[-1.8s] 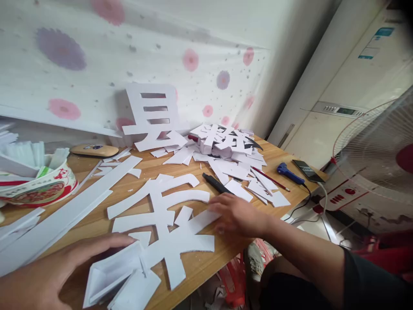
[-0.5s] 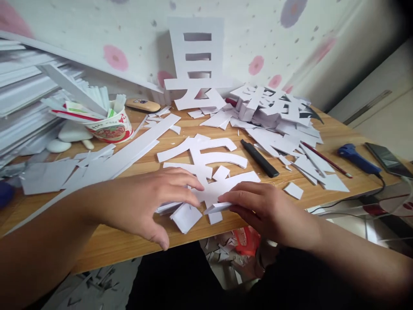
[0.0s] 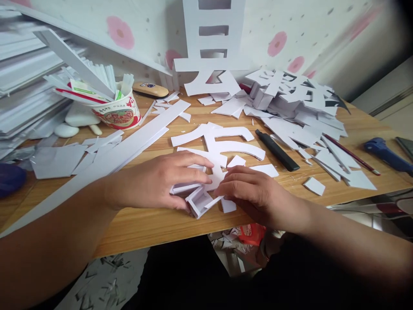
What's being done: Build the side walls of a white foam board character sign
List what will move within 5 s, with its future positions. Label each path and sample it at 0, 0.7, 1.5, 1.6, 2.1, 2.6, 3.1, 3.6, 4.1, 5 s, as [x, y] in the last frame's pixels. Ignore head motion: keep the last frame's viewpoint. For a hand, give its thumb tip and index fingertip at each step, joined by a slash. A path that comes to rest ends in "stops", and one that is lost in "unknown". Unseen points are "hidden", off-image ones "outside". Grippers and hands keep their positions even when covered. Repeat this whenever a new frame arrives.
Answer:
small white foam board strip: [216, 179] [220, 184] [217, 186] [217, 187] [218, 198] hidden hidden hidden hidden hidden
black utility knife: [277, 150] [277, 150] [277, 150] [277, 150] [277, 150] [277, 150] [272, 144] [341, 263] [338, 262] [318, 204]
left hand: [193, 207]/[213, 189] [186, 202]/[204, 193] [197, 213]/[201, 205] [199, 213]/[194, 211] [197, 219]/[199, 210] unknown
right hand: [232, 195]/[215, 201] [226, 197]/[212, 206] [225, 199]/[208, 206] [225, 199]/[209, 207] [230, 192]/[218, 196] unknown

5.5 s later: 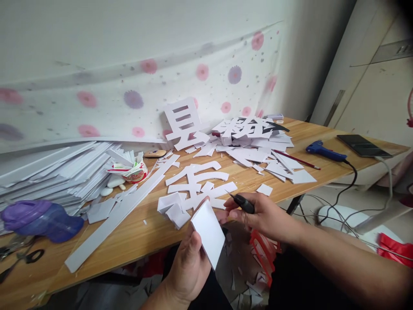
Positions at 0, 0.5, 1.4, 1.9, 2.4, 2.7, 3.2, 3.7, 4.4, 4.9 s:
small white foam board strip: [208, 232] [205, 222] [215, 237] [213, 234] [217, 241] [208, 237] [185, 207] [182, 216] stops
black utility knife: [243, 203] [230, 224] [235, 218] [235, 229] [240, 199] [234, 213] [200, 195] [196, 207] stops
left hand: [194, 230]/[209, 205] [209, 236]/[206, 208] [223, 251]/[212, 214] [221, 253]/[211, 215] [220, 265]/[218, 222] [197, 256]/[206, 213] [156, 226]/[161, 217] [169, 225]/[174, 216] [170, 225]/[175, 217] [171, 223]/[178, 215]
right hand: [227, 211]/[228, 212] [237, 226]/[235, 224] [247, 222]/[244, 219] [246, 225]/[243, 225] [244, 207]/[243, 207] [219, 225]/[219, 226] [205, 192]/[197, 196] [198, 202]/[192, 206] stops

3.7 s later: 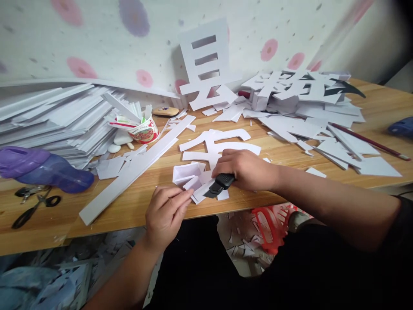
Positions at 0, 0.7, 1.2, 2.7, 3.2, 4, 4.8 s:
small white foam board strip: [202, 191] [200, 193] [201, 193] [210, 186] [209, 188] [206, 190] [214, 186]
black utility knife: [221, 183] [220, 183] [218, 186] [282, 152] [390, 161] [236, 171] [239, 193]
left hand: [186, 199]/[194, 191] [186, 198]/[195, 193] [189, 197]/[199, 191] [193, 195]/[201, 189] stops
right hand: [223, 178]/[215, 181] [223, 179]/[215, 182] [221, 180]/[216, 183] [264, 148]/[266, 114] [315, 173]/[288, 154] [217, 191]/[229, 196] [217, 203]/[224, 205]

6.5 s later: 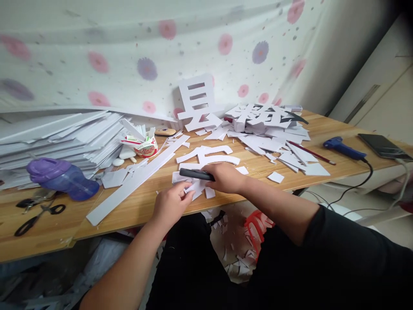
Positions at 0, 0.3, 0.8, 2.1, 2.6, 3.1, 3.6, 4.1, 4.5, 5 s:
small white foam board strip: [197, 189] [199, 188] [209, 182] hidden [185, 180] [186, 178] [205, 185] [209, 186] [209, 187] [210, 190]
black utility knife: [197, 174] [200, 170] [229, 138] [252, 154] stops
blue hot glue gun: [343, 148] [343, 148] [343, 148] [343, 148] [358, 131] [377, 108] [259, 210] [257, 215] [258, 217] [263, 209]
left hand: [192, 191]/[192, 188] [192, 192]/[192, 190] [201, 179]/[201, 186] unknown
right hand: [209, 182]/[202, 174] [209, 176]/[211, 176] [230, 156]/[231, 152] [229, 138]/[224, 152] unknown

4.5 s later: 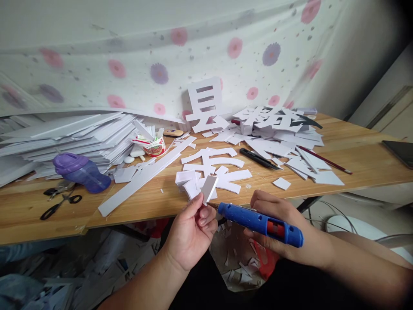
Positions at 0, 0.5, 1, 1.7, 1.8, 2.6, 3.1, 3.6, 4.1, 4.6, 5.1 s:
small white foam board strip: [209, 189] [210, 191] [210, 194] [205, 212] [205, 212] [206, 220] [207, 225] [207, 230] [207, 221] [209, 197] [212, 177]
blue hot glue gun: [259, 223] [266, 215] [274, 208] [279, 218] [280, 218] [277, 216] [277, 212] [275, 210] [287, 198] [325, 168] [351, 147]
left hand: [203, 194]/[200, 205] [206, 196]/[201, 207] [206, 199]/[200, 212] [197, 216]/[202, 218] [198, 216]/[202, 220] [199, 222]/[202, 229] [199, 226]/[195, 238] [199, 229]/[196, 242] [198, 222]/[201, 226] unknown
right hand: [251, 235]/[259, 231] [253, 225]/[266, 227] [257, 218]/[273, 222] [266, 241]/[274, 241] [266, 243]/[264, 243] [266, 238]/[273, 236] [265, 233]/[281, 232] [265, 230]/[279, 228] [287, 214]/[294, 212] unknown

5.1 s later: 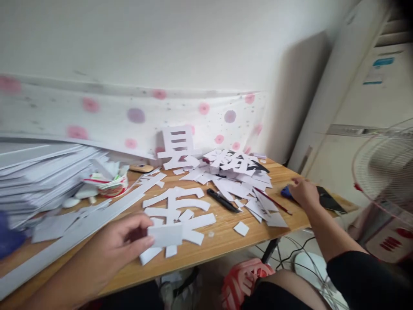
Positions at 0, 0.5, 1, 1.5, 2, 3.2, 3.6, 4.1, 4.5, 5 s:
small white foam board strip: [165, 235] [151, 243] [157, 243] [151, 251] stops
left hand: [153, 235]/[147, 242] [151, 248]/[144, 255] [132, 252]/[139, 245] [132, 255]/[139, 249] [129, 255]/[140, 251] [130, 257]/[140, 251] [136, 252]/[140, 251] stops
right hand: [280, 176]/[282, 174] [158, 250]/[149, 247] [162, 240]/[158, 240] [159, 244]/[155, 244] [157, 246]/[153, 246] stops

